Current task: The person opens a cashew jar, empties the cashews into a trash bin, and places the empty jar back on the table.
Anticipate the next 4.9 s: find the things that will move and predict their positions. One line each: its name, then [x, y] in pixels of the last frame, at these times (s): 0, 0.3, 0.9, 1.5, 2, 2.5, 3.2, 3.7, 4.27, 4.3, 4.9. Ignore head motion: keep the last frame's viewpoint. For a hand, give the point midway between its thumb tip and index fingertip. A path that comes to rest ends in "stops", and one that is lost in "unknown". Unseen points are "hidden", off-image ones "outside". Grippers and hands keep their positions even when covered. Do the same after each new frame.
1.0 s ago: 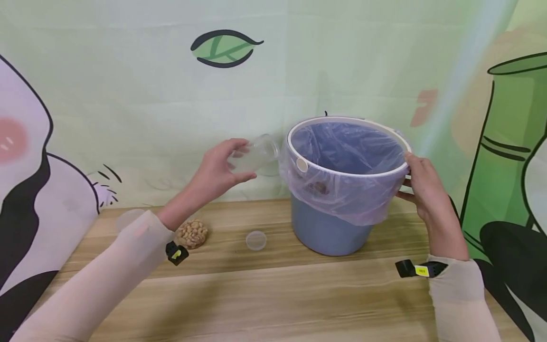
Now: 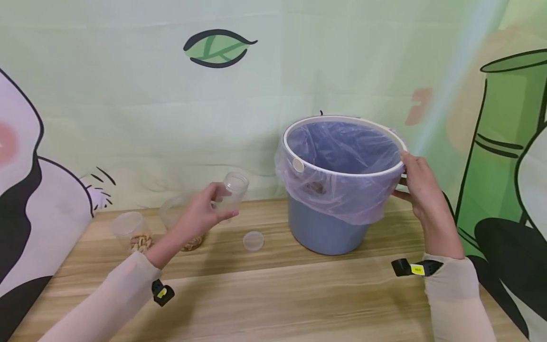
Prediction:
small empty clear jar: [231, 192] [227, 218] [234, 236] [244, 225] [245, 222] stops
small clear lid: [253, 240] [253, 240] [256, 240] [265, 233] stops
left hand: [234, 199] [232, 219] [239, 233] [247, 224] [247, 224] [247, 219] [238, 217] [231, 234] [224, 235] [223, 235] [211, 243]
right hand: [384, 160] [383, 160] [384, 161] [384, 161] [385, 161] [384, 160] [393, 173] [339, 211] [275, 251] [274, 253] [261, 253]

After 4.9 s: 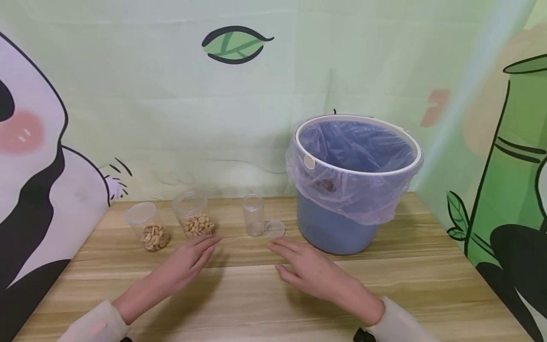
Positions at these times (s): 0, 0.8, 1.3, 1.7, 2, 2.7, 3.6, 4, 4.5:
left hand: [220, 237] [209, 240] [206, 239] [202, 239] [200, 239] [194, 234] [191, 215] [192, 211] [197, 208]
right hand: [269, 249] [260, 248] [254, 247] [248, 246] [244, 244] [239, 240] [219, 230] [211, 228] [205, 226]

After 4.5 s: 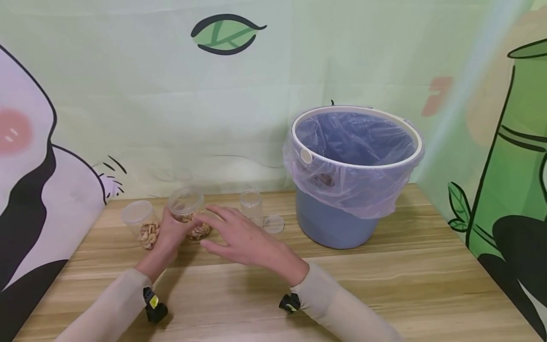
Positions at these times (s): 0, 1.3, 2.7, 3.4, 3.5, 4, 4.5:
wide clear cashew jar: [190, 213] [193, 217] [229, 252] [241, 255] [242, 255] [248, 255] [252, 250]
large clear lid: [185, 199] [188, 202] [227, 237] [239, 238] [241, 238] [247, 239] [253, 235]
left hand: [194, 205] [201, 207] [240, 240] [247, 246] [247, 246] [252, 246] [257, 240]
right hand: [201, 225] [207, 223] [209, 228] [229, 231] [230, 232] [237, 235] [244, 231]

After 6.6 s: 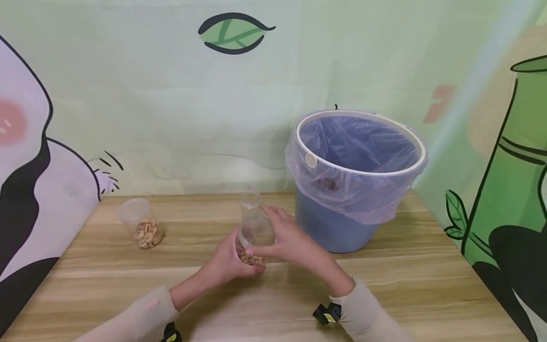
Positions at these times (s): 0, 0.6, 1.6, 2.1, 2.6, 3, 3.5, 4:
wide clear cashew jar: [253, 249] hidden [254, 250] [247, 247] [242, 246] [238, 243] stops
large clear lid: [257, 231] hidden [258, 232] [274, 219] [279, 229] [282, 244] [278, 256] [277, 255]
left hand: [258, 242] [257, 245] [259, 243] [253, 244] [248, 243] [243, 240] stops
right hand: [252, 222] [240, 214] [245, 230] [259, 215] [265, 226] [273, 240] [276, 247] [276, 247]

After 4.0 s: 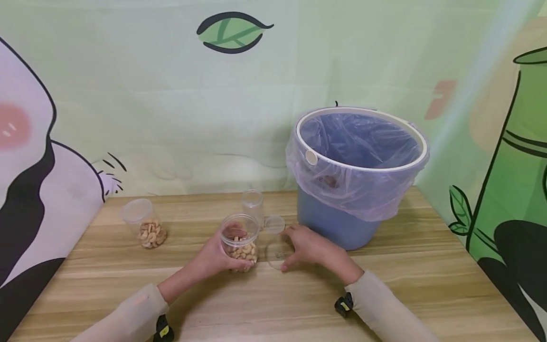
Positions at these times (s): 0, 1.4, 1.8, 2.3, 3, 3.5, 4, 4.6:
right hand: [278, 245] [275, 230] [281, 215] [293, 207] [335, 201] [361, 192] [395, 180] [413, 160]

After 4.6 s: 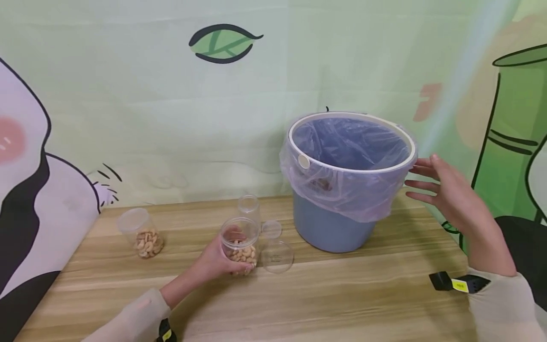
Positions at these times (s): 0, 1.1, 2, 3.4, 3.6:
wide clear cashew jar: [240, 245] [241, 243] [249, 238] [276, 115] [282, 116]
left hand: [246, 242] [246, 241] [253, 236] [268, 121] [273, 121]
right hand: [403, 160] [386, 164] [386, 166] [394, 155] [394, 155]

